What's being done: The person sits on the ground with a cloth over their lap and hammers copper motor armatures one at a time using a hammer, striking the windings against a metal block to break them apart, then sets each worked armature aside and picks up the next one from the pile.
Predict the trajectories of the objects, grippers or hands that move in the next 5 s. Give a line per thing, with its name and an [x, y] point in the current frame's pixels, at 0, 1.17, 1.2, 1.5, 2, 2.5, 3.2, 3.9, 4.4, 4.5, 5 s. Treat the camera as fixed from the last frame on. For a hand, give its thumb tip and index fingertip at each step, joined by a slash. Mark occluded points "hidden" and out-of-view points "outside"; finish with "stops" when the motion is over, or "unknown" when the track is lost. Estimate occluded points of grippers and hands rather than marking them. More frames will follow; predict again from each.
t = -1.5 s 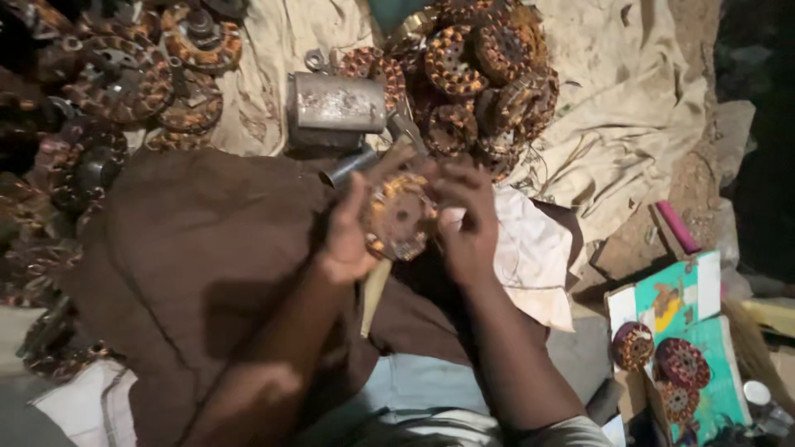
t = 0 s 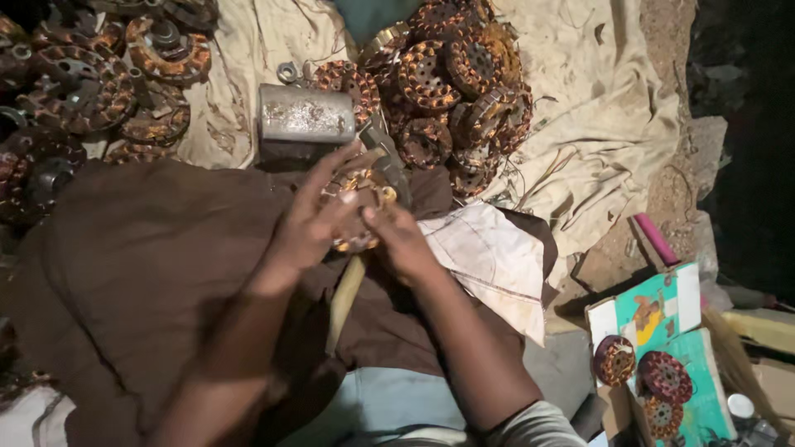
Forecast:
copper armature with blue-grey rim and shaft: [345, 87] [345, 87] [345, 87] [352, 83] [378, 73] [419, 105] [363, 199] [342, 176] [334, 166] [334, 166] [330, 179]
left hand: [350, 193]/[351, 142] [332, 174]/[337, 172] [334, 175]/[338, 174] [339, 184]/[346, 180] [331, 165]/[339, 162] [342, 171]/[345, 148] [326, 173]/[332, 182] [345, 186]/[322, 181] [328, 169]/[314, 172] [323, 166]/[313, 171] [301, 157]/[306, 171]
right hand: [373, 212]/[359, 209] [348, 108]/[357, 69] [346, 105]/[355, 70] [376, 81]/[377, 79] [380, 107]/[381, 85] [475, 83]/[471, 83] [406, 171]/[395, 158] [351, 208]/[354, 190] [354, 196]/[363, 184] [352, 195]/[361, 174] [381, 206]/[383, 162]

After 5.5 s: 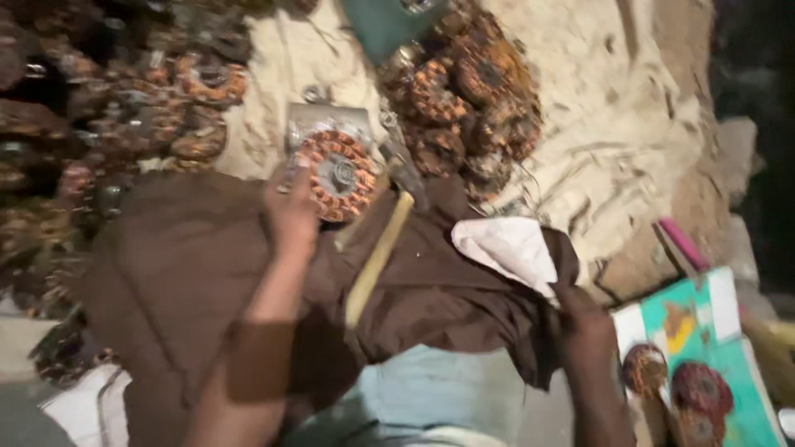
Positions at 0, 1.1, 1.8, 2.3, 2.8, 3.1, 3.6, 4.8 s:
copper armature with blue-grey rim and shaft: [337, 175] [341, 62] stops
rusty brown copper armature: [196, 134] [196, 134] [208, 132] [284, 101] [290, 135] [322, 149] [351, 139] [366, 115]
long wooden-handled hammer: [386, 242] [386, 242] [386, 242] [386, 242] [386, 242] [386, 242] [386, 242] [433, 248]
short metal pipe: hidden hidden [326, 198] [317, 196] [365, 214] [368, 203] hidden hidden
left hand: [306, 164]/[300, 171] [157, 82]/[130, 65] [193, 111]/[187, 99] [185, 70]/[206, 54] [225, 85]/[245, 50] [275, 102]/[274, 51] [376, 197]/[367, 84] [388, 161]/[352, 67]
right hand: [550, 309]/[556, 286] [320, 204]/[310, 197] [345, 193]/[336, 187] [352, 196]/[355, 199] [384, 203]/[378, 198] [374, 185]/[355, 169] [339, 190]/[347, 143] [414, 209]/[424, 177]

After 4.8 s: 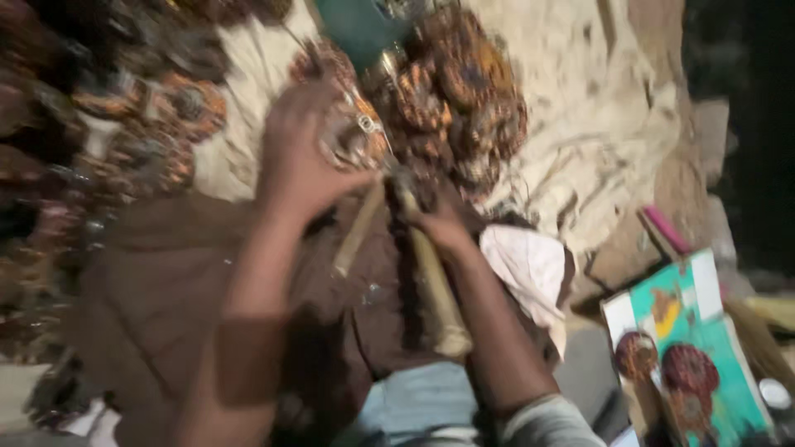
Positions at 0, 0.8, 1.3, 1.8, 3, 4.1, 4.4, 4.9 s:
rusty brown copper armature: [352, 132] [337, 151] [350, 144] [340, 135] [239, 221] [230, 221] [267, 210] [298, 213]
long wooden-handled hammer: [426, 255] [489, 302] [506, 258] [375, 248] [404, 247] stops
short metal pipe: hidden hidden hidden hidden hidden [401, 170] [417, 140] [438, 100]
left hand: [376, 175]/[335, 83] [353, 158]/[332, 75] [370, 176]/[331, 86] [358, 162]/[311, 84] [181, 222]/[238, 180] [174, 225]/[223, 175] [220, 200]/[263, 172] [263, 201]/[299, 185]
right hand: [405, 215]/[412, 181] [385, 174]/[394, 106] [483, 183]/[507, 123] [365, 226]/[372, 187] [311, 219]/[295, 199] [413, 191]/[442, 149] unknown

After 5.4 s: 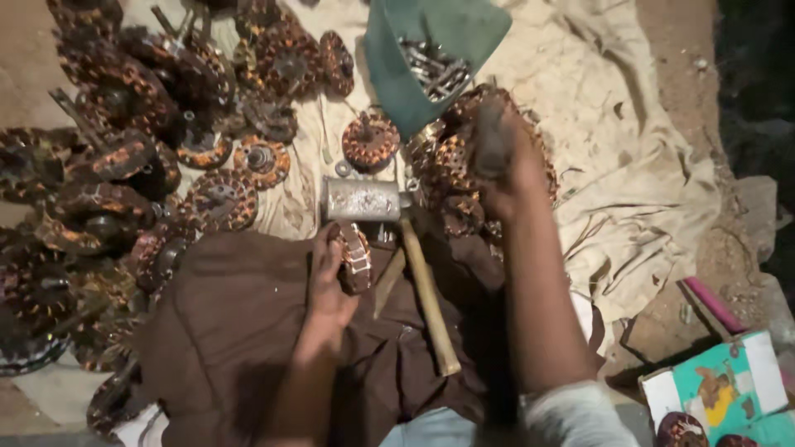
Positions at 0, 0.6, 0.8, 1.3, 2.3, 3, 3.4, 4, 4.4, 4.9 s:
rusty brown copper armature: [353, 257] [373, 264] [378, 268] [358, 259] [335, 251] [515, 199] hidden hidden hidden hidden
short metal pipe: [492, 139] hidden hidden hidden hidden hidden [359, 254] [383, 251] [392, 196] [381, 195]
left hand: [334, 241]/[344, 225] [351, 254]/[355, 233] [371, 263]/[366, 236] [343, 251]/[337, 227] [332, 249]/[316, 227] [315, 247]/[307, 224] [293, 242]/[306, 228] [324, 238]/[334, 233] [329, 240]/[340, 239] [335, 236]/[339, 234]
right hand: [504, 115]/[480, 119] [384, 287]/[397, 248] [398, 267]/[396, 252] [491, 230]/[476, 226] [415, 310]/[419, 303] [503, 211]/[520, 186] [415, 230]/[409, 218] [389, 268]/[396, 238] [371, 208]/[391, 178] [418, 280]/[435, 240]

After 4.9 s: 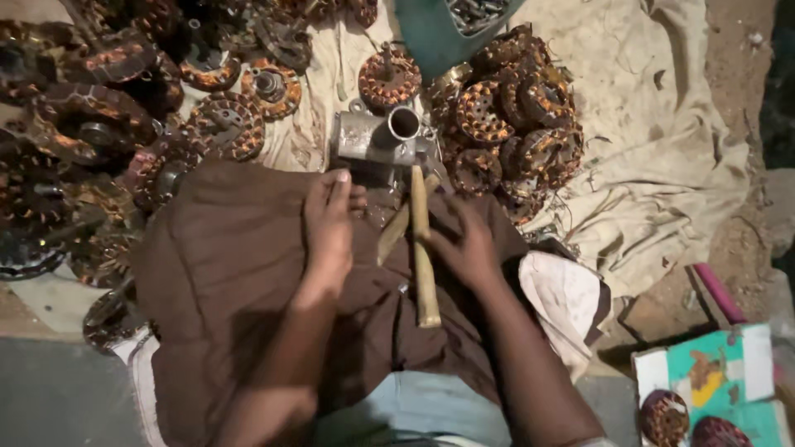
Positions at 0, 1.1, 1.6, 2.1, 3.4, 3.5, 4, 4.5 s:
large copper armature with silver centre: [225, 127] [268, 94] [281, 111] [282, 108] [544, 176] [557, 157] [447, 131] [438, 128]
long wooden-handled hammer: [422, 238] [433, 238] [439, 251] [440, 251] [436, 240] stops
short metal pipe: [397, 129] [397, 129] [397, 129] [397, 129] [397, 129] [397, 129] [394, 151] [399, 162]
left hand: [344, 174]/[348, 174] [236, 78]/[213, 55] [248, 94]/[297, 52] [259, 95]/[305, 60] [385, 202]/[378, 161] [383, 162]/[352, 105] [415, 159]/[414, 127] [419, 179]/[409, 146]
right hand: [425, 232]/[447, 193] [418, 219]/[413, 232] [422, 225]/[418, 238] [423, 224]/[417, 234] [539, 232]/[576, 145] [533, 212]/[573, 136] [401, 184]/[503, 93] [480, 122]/[484, 96]

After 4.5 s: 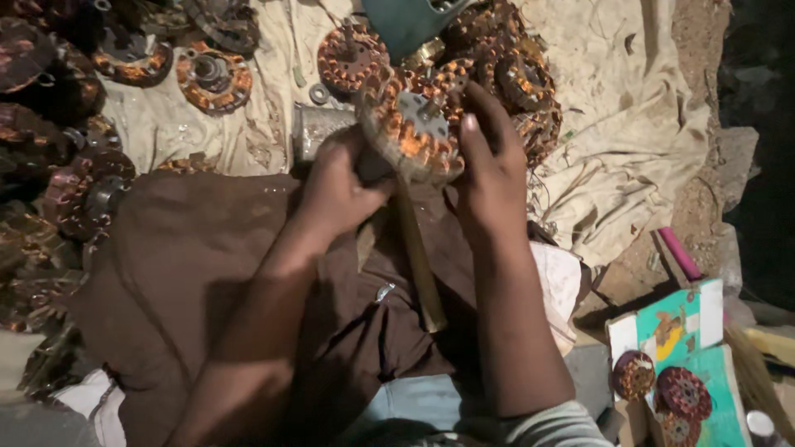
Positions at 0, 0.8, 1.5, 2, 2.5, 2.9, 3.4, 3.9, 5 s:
large copper armature with silver centre: [412, 124] [402, 149] [333, 150] [258, 169] [271, 142] [282, 118] [347, 139] [366, 173] [358, 138]
short metal pipe: [371, 165] [388, 190] hidden hidden hidden hidden [343, 207] hidden [196, 172]
long grey metal pipe: hidden hidden hidden hidden hidden hidden [542, 275] [429, 194] [444, 233]
left hand: [395, 179]/[381, 143] [399, 215]/[378, 193] [374, 144]/[360, 114] [295, 163]/[282, 144] [302, 151]/[289, 134] [326, 147]/[316, 135] [370, 197]/[365, 186] [376, 209]/[383, 182] [286, 109]/[323, 120]
right hand: [461, 119]/[462, 84] [437, 181]/[436, 150] [407, 231]/[425, 187] [483, 341]/[519, 304] [550, 385]/[572, 381] [587, 386]/[597, 385] [534, 285]/[526, 259] [416, 191]/[398, 178] [440, 267]/[452, 208]

